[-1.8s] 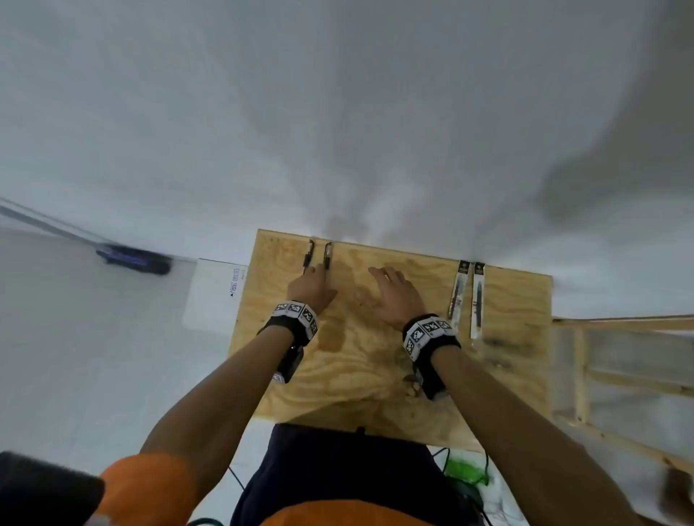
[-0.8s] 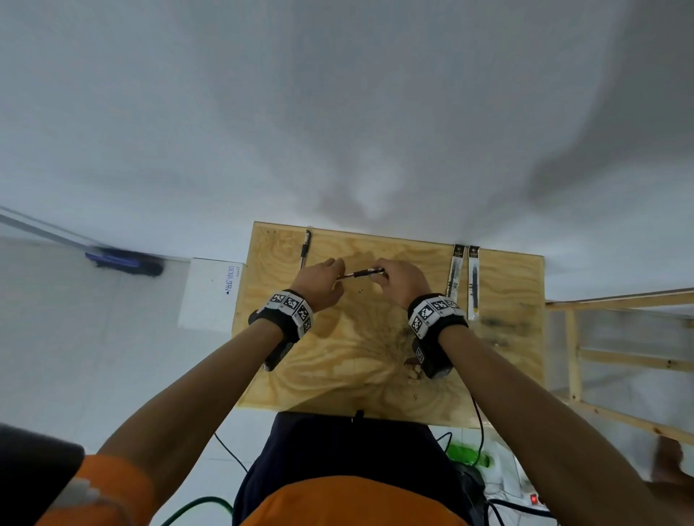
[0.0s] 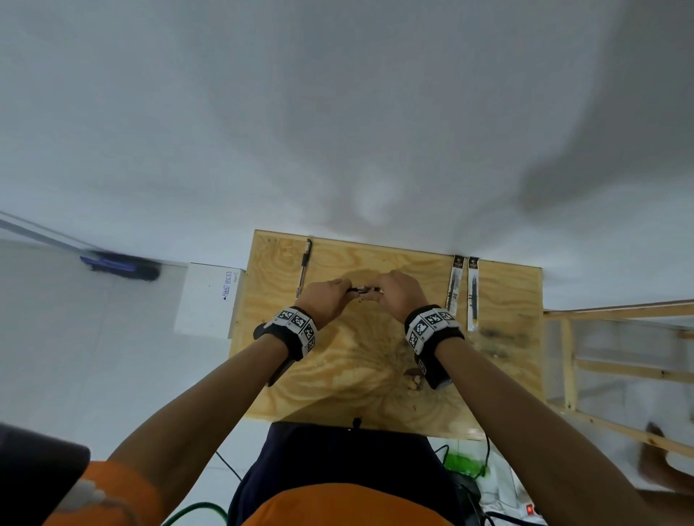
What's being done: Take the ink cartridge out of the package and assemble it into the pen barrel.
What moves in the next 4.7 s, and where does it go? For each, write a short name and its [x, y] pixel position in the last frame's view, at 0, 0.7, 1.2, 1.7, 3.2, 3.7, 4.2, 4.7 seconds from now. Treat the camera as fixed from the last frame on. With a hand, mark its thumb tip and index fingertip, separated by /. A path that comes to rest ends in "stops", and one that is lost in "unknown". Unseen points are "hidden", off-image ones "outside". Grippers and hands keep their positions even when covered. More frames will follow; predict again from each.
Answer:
clear pen barrel with black grip: [343, 291] [328, 294] [340, 293] [348, 290] [349, 291] [349, 290] [348, 290] [340, 289]
pen cap with black clip: [372, 290] [380, 302] stops
small silver pen tip cone: hidden [346, 288] [360, 287] [367, 288] [368, 285] [368, 284] [371, 282] hidden
left hand: [356, 291]/[343, 291] [334, 293]/[332, 293] [348, 294]/[349, 291] [355, 288]/[358, 286] [355, 289]/[358, 286] [355, 288]/[359, 285] [353, 288]/[356, 287] [344, 286]/[348, 286]
right hand: [363, 292]/[365, 287] [386, 301]/[382, 298] [374, 294]/[379, 289] [366, 284]/[369, 290] [369, 287]/[369, 282] [368, 288]/[368, 283] [371, 285]/[371, 282] [388, 285]/[391, 290]

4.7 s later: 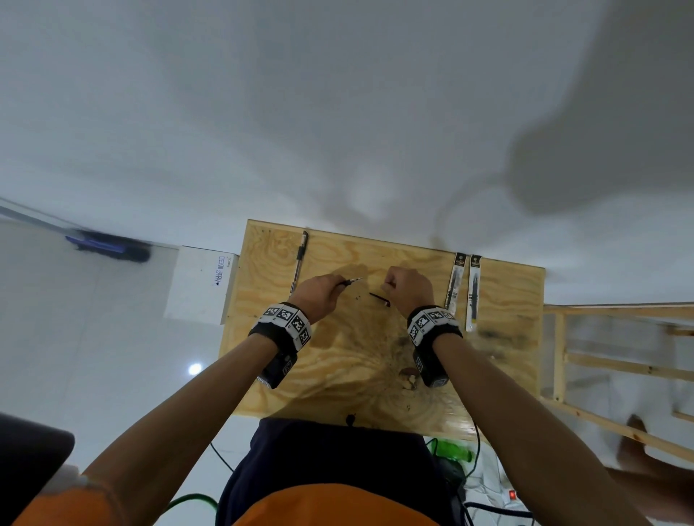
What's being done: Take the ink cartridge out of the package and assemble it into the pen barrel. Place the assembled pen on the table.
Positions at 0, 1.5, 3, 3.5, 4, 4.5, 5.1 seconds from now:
clear pen barrel with black grip: [336, 286] [393, 295] [409, 305] [359, 299] [343, 283] [352, 277] [354, 280]
thin black ink cartridge: [355, 280] [430, 292] [509, 302] [506, 306] stops
left hand: [341, 283]/[345, 283] [404, 294]/[404, 290] [418, 305]/[416, 305] [369, 297]/[366, 297] [353, 281]/[345, 282] [361, 276]/[353, 271] [362, 282]/[354, 270]
right hand: [387, 283]/[390, 288] [453, 297]/[453, 296] [506, 309]/[511, 310] [455, 300]/[458, 289] [446, 305]/[449, 286] [444, 306]/[448, 285] [438, 304]/[441, 279]

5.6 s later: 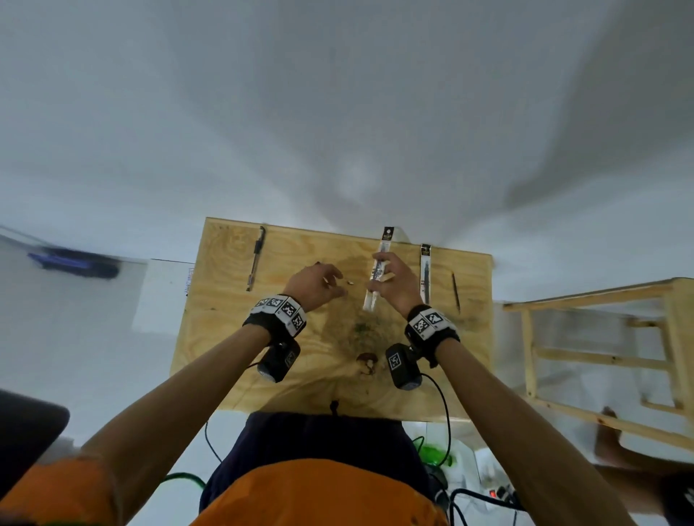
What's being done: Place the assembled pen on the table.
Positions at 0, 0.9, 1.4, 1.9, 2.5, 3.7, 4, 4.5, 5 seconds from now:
narrow refill package with black top: [378, 269] [371, 258] [385, 248] [387, 249] [384, 245] [406, 287] [395, 290] [393, 278] [400, 278]
left hand: [347, 290]/[340, 279] [345, 293]/[346, 292] [339, 275]/[348, 284] [348, 274]/[354, 272] [348, 274]/[350, 274] [312, 277]/[313, 282] [314, 274]/[315, 280] stops
right hand: [365, 284]/[371, 259] [360, 264]/[360, 251] [379, 246]/[381, 236] [380, 247]/[383, 236] [375, 244]/[379, 232] [399, 290]/[398, 280] [394, 294]/[386, 286] [393, 283]/[392, 268] [391, 299]/[392, 270]

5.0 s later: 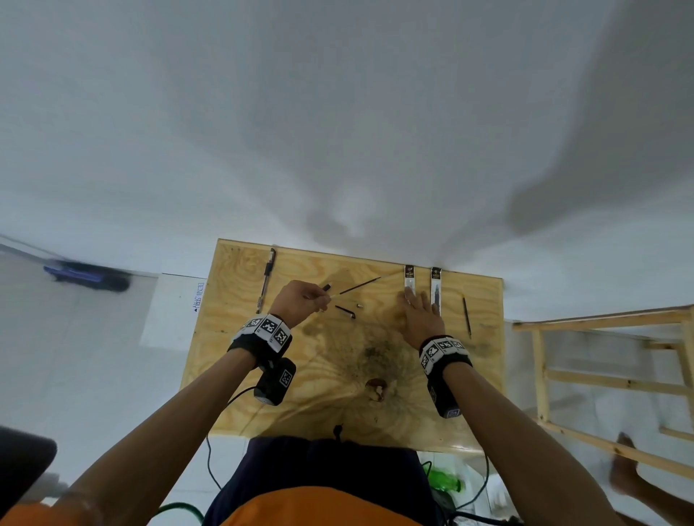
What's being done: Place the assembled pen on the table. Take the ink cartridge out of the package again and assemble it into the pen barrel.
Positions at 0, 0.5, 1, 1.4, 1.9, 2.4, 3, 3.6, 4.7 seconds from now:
thin black ink cartridge: [355, 287] [358, 287] [362, 288] [351, 293] [356, 293] [351, 290] [334, 294] [310, 303] [339, 296]
left hand: [328, 298]/[329, 305] [331, 298]/[331, 305] [332, 292]/[334, 296] [331, 296]/[331, 293] [355, 296]/[356, 294] [350, 293]/[351, 291] [339, 297]/[339, 297] [313, 303]/[314, 305] [343, 298]/[344, 298]
right hand: [401, 323]/[401, 293] [392, 303]/[405, 278] [381, 288]/[380, 276] [375, 295]/[372, 289] [365, 295]/[362, 286] [366, 293]/[365, 291] [378, 296]/[375, 302] [401, 288]/[397, 293] [370, 293]/[370, 287]

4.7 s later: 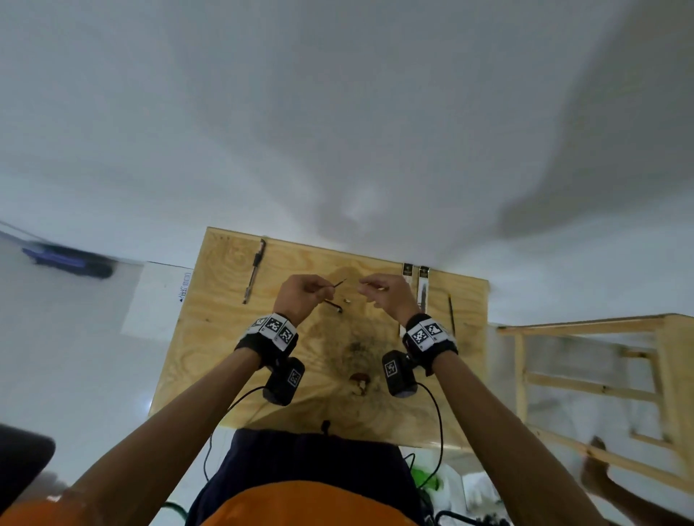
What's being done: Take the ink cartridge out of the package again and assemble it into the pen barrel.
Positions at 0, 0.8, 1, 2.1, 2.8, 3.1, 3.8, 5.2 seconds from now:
clear pen barrel with black grip: hidden hidden [310, 284] [315, 296] [316, 305] [316, 304] [318, 301] [288, 294]
thin black ink cartridge: [327, 289] [370, 293] [379, 293] [359, 274] [352, 269] [350, 268] [350, 269] [301, 279]
left hand: [332, 291]/[333, 291] [336, 294]/[333, 290] [317, 295]/[311, 284] [313, 302]/[313, 297] [317, 311]/[317, 305] [317, 311]/[317, 305] [317, 306]/[318, 303] [288, 299]/[290, 295]
right hand: [358, 287]/[359, 282] [379, 280]/[383, 280] [385, 275]/[387, 272] [372, 253]/[374, 247] [375, 245]/[377, 238] [372, 243]/[374, 238] [370, 244]/[372, 239] [348, 301]/[347, 294]

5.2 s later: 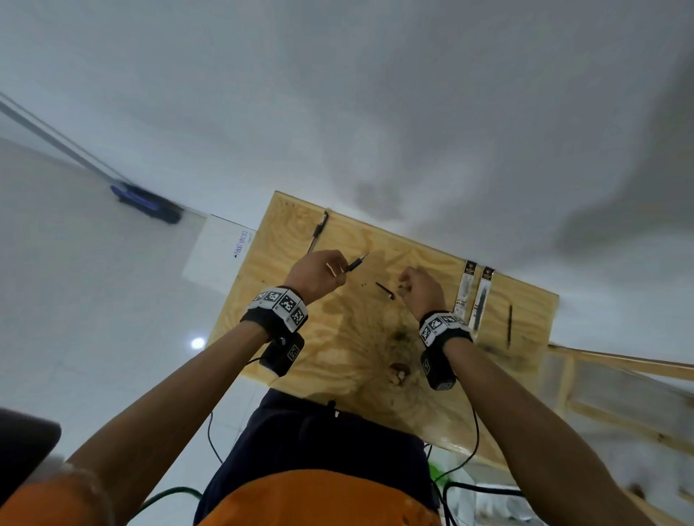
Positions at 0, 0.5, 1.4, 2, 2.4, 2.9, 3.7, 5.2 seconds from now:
clear pen barrel with black grip: [345, 271] [357, 274] [394, 274] [393, 269] [388, 268] [392, 266] [389, 265] [327, 283]
small silver pen tip cone: hidden hidden [432, 270] [419, 269] [413, 265] [419, 262] [414, 262] [350, 268]
thin black ink cartridge: [361, 258] [376, 260] [423, 270] hidden hidden hidden hidden hidden
left hand: [344, 276]/[347, 272] [357, 279]/[360, 275] [394, 281]/[399, 276] [390, 275]/[395, 270] [385, 273]/[390, 269] [389, 273]/[395, 269] [386, 273]/[392, 267] [328, 290]/[331, 285]
right hand: [400, 289]/[401, 282] [409, 283]/[411, 284] [428, 273]/[431, 267] [419, 254]/[419, 272] [413, 264]/[416, 262] [416, 265]/[417, 262] [413, 255]/[413, 270] [382, 294]/[389, 295]

